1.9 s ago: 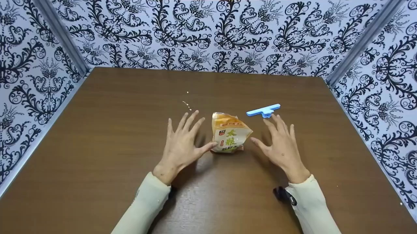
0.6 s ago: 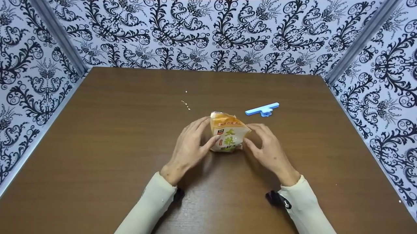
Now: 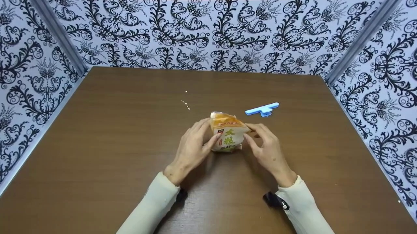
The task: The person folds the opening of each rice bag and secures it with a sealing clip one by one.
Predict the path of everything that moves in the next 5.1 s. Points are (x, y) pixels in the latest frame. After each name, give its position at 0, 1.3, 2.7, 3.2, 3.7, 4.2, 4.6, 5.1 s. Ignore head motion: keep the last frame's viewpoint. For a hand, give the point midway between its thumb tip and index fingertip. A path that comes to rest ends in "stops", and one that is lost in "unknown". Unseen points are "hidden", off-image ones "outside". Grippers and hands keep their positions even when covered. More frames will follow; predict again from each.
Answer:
left hand: (220, 128) (221, 129) (222, 129) (226, 126) (228, 125) (230, 125) stops

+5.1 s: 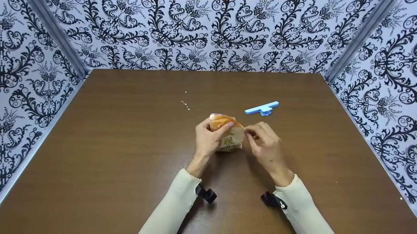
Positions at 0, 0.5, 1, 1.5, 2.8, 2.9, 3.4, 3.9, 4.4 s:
right hand: (246, 133) (247, 134) (248, 136) (247, 136) (237, 124) (237, 124) (236, 125) stops

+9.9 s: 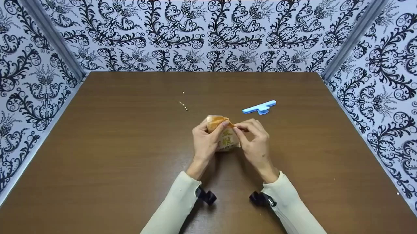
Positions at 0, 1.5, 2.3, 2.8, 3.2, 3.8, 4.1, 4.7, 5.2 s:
right hand: (235, 129) (236, 130) (237, 130) (238, 131) (239, 131) (241, 132) stops

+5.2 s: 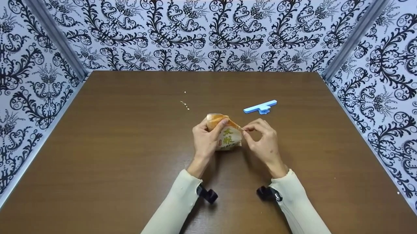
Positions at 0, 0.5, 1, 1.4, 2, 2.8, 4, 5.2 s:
right hand: (244, 132) (245, 133) (245, 134) (245, 134) (245, 134) (247, 130) (262, 116) (265, 118)

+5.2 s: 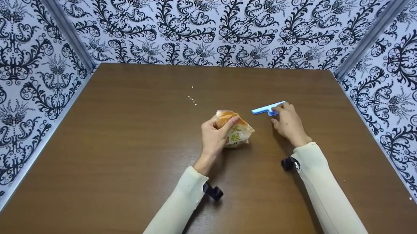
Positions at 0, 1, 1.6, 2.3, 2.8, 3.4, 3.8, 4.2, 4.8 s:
blue sealing clip: (269, 109) (268, 116) (269, 116) (270, 113) (275, 116) (277, 118) (279, 121) (279, 119) (273, 112)
right hand: (274, 116) (271, 121) (271, 117) (272, 112) (278, 110) (283, 112) (283, 116) (281, 116) (279, 114)

